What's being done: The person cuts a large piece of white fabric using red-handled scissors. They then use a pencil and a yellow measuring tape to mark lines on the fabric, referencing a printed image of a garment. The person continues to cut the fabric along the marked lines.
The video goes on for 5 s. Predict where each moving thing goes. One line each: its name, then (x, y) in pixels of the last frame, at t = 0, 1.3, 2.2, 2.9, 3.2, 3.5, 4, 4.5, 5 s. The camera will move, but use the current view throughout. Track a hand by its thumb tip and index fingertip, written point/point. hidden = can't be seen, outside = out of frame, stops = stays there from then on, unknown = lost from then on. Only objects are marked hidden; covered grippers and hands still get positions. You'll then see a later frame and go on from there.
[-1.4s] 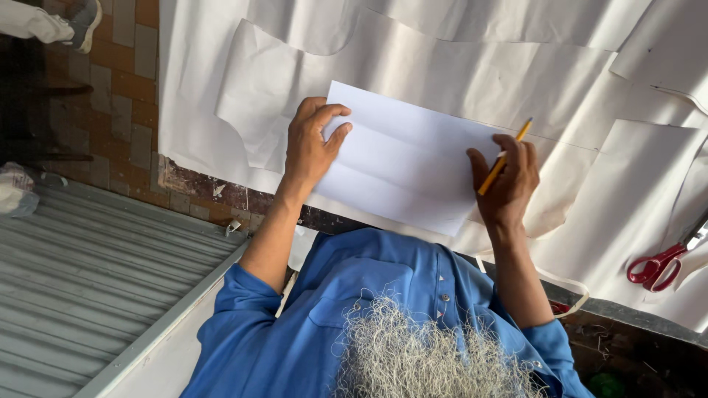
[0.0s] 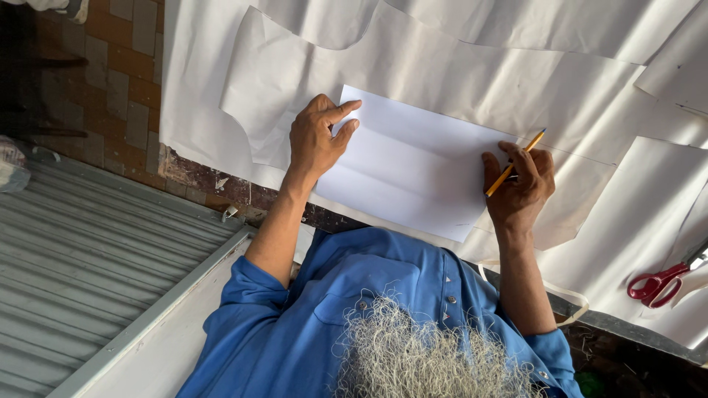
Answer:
printed sheet with vest photos: (409, 164) (415, 175) (411, 149) (514, 23) stops
yellow pencil: (514, 164) (443, 113) outside outside (656, 237) (565, 199) (520, 145) (510, 146) (517, 153)
yellow measuring tape: hidden outside outside outside (606, 240) (468, 167) (426, 140) (417, 140) (424, 147)
left hand: (359, 123)/(359, 104) (381, 141)/(421, 118) (374, 125)/(362, 88) (552, 198)/(584, 138) (598, 219)/(609, 200) (329, 90)/(333, 86) (278, 92)/(270, 96) (258, 89)/(239, 94) (268, 93)/(225, 81)
right hand: (485, 154)/(505, 143) (431, 101)/(430, 102) outside outside (604, 258)/(614, 235) (536, 205)/(538, 210) (490, 151)/(490, 155) (486, 150)/(492, 160) (491, 156)/(496, 164)

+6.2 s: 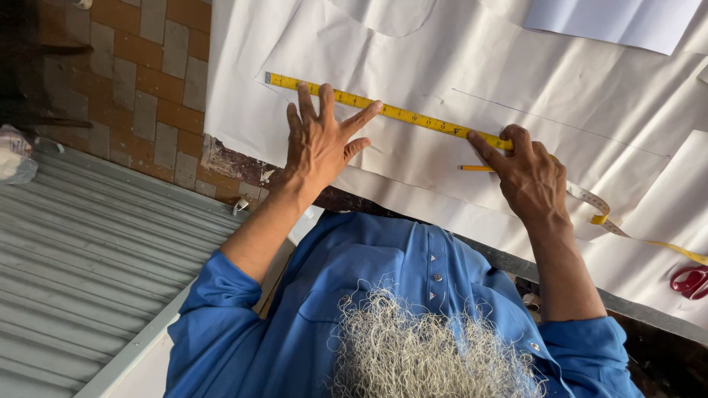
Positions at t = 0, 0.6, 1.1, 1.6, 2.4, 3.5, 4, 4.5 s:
printed sheet with vest photos: (612, 20) (612, 20) (612, 20) (612, 20) (612, 20) outside (686, 249) (666, 307)
yellow pencil: (482, 168) (524, 136) (471, 135) (482, 110) (475, 128) outside (631, 289) (692, 297)
yellow measuring tape: (454, 129) (464, 134) (538, 185) (543, 185) (546, 184) outside stops
left hand: (367, 141)/(372, 101) (421, 169)/(424, 118) (421, 175)/(423, 122) (420, 175)/(423, 122) (422, 171)/(425, 120) (435, 156)/(426, 128) (541, 223)/(543, 202) (533, 285)/(529, 279)
right hand: (505, 158)/(470, 137) (502, 131)/(488, 131) (455, 125)/(453, 119) (466, 104)/(465, 93) (457, 125)/(455, 119) (691, 24)/outside (615, 253)/(621, 249) (679, 272)/(679, 272)

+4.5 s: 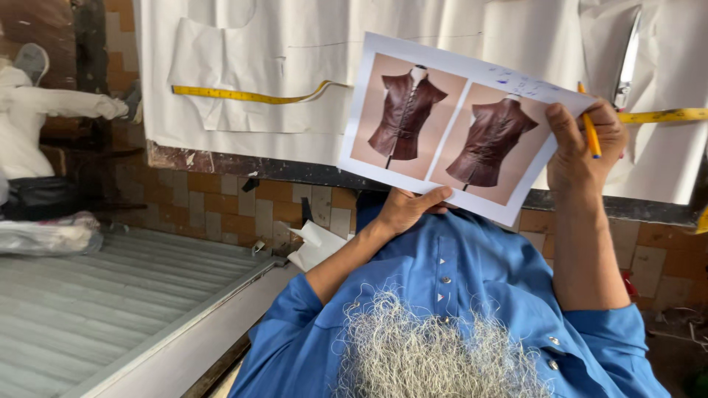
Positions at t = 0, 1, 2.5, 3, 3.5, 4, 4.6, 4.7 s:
printed sheet with vest photos: (456, 127) (469, 131) (585, 110) (576, 110) (580, 110) (580, 112) (573, 117) (572, 118)
yellow pencil: (590, 127) (597, 129) (705, 165) (681, 165) (686, 163) (690, 167) (680, 172) (681, 175)
left hand: (443, 192)/(448, 190) (460, 196)/(465, 195) (324, 263)/(319, 211) (376, 285)/(361, 245) (338, 146)/(336, 137) (319, 166)/(322, 171) (326, 167)/(327, 172) (326, 167)/(328, 172)
right hand: (553, 106)/(563, 108) (563, 103)/(571, 99) (684, 133)/(681, 131) (674, 133)/(666, 138) (678, 130)/(667, 135) (679, 133)/(668, 138) (673, 139)/(662, 138) (672, 143)/(662, 140)

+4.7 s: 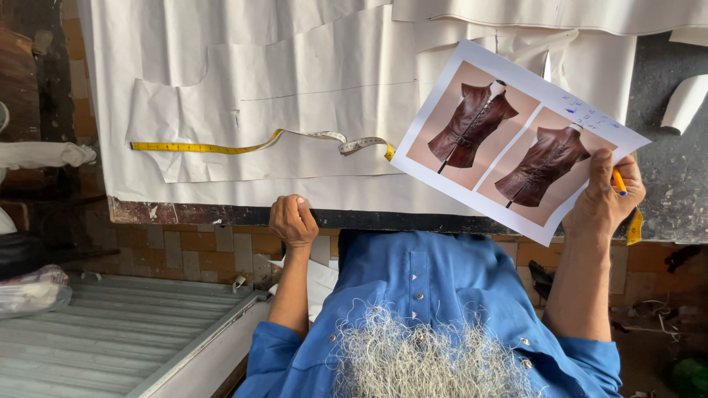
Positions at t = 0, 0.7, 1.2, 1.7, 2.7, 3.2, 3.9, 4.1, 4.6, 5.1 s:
printed sheet with vest photos: (513, 139) (509, 139) (520, 87) outside (370, 159) (369, 161) (372, 166) (372, 164) (372, 164) (325, 140)
yellow pencil: (618, 181) (601, 174) hidden hidden (458, 112) (458, 120) (459, 122) (462, 121) (459, 119) (491, 110)
left hand: (297, 198)/(301, 202) (294, 203)/(296, 205) (292, 207)/(292, 209) (299, 215)/(298, 217) (312, 141)/(296, 118) (313, 146)/(304, 127) (313, 149)/(305, 132) (314, 149)/(305, 132) (312, 149)/(304, 134) (256, 135)/(249, 123)
right hand: (605, 154)/(599, 150) (577, 155)/(576, 152) (576, 132)/(580, 124) outside (422, 124)/(448, 98) (426, 132)/(437, 117) (425, 135)/(435, 122) (426, 133)/(440, 119) (425, 133)/(437, 106) (468, 108)/(470, 92)

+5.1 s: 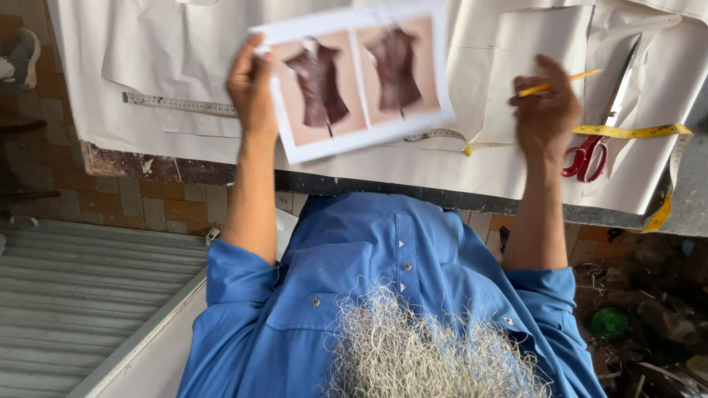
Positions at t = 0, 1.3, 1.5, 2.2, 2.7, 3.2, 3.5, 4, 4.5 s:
printed sheet with vest photos: (356, 80) (419, 103) (409, 109) stops
yellow pencil: (556, 83) (527, 76) (519, 84) (520, 84) (524, 85) (524, 87) (528, 85) (502, 44) (353, 30)
left hand: (274, 55)/(266, 37) (350, 71)/(346, 50) (343, 75)/(340, 54) (341, 74)/(338, 54) (344, 76)/(343, 56) (344, 75)/(343, 56) (350, 70)/(342, 56) (393, 102)/(404, 57) (394, 94)/(407, 62)
right hand: (536, 75)/(536, 58) (484, 84)/(507, 56) (475, 97)/(501, 64) (473, 99)/(501, 61) (477, 101)/(506, 65) (477, 102)/(505, 67) (480, 100)/(510, 62) (504, 31)/(493, 19) (345, 24)/(344, 29)

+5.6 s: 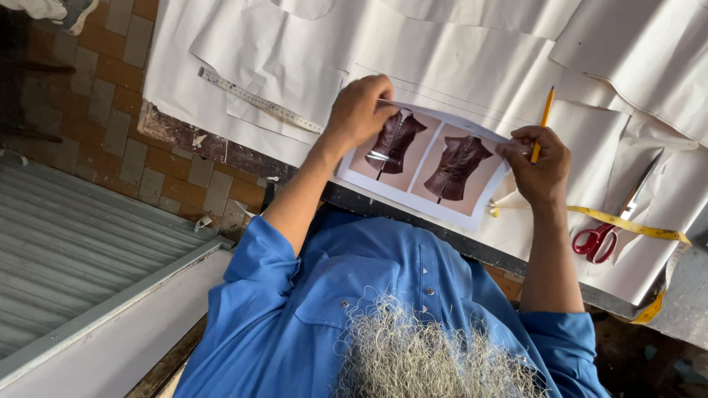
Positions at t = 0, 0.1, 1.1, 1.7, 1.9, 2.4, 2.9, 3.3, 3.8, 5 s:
printed sheet with vest photos: (427, 160) (420, 153) (382, 132) (381, 133) (380, 132) (377, 131) (378, 130) (376, 131) (380, 135) (399, 146)
yellow pencil: (543, 124) (533, 119) (480, 97) (481, 92) (481, 93) (463, 79) (383, 71) (373, 71) (486, 108) (502, 134)
left hand: (395, 116)/(386, 97) (386, 104)/(373, 89) (343, 88)/(341, 70) (342, 86)/(339, 69) (342, 85)/(339, 67) (341, 87)/(341, 68) (342, 87)/(341, 70) (342, 88)/(342, 70) (344, 93)/(343, 74) (343, 106)/(344, 79)
right hand: (499, 145)/(514, 133) (491, 138)/(508, 126) (443, 120)/(459, 107) (442, 118)/(459, 106) (442, 119)/(460, 106) (433, 93)/(447, 77) (378, 60)/(380, 71) (363, 60)/(371, 73) (473, 103)/(474, 103) (472, 135)/(494, 132)

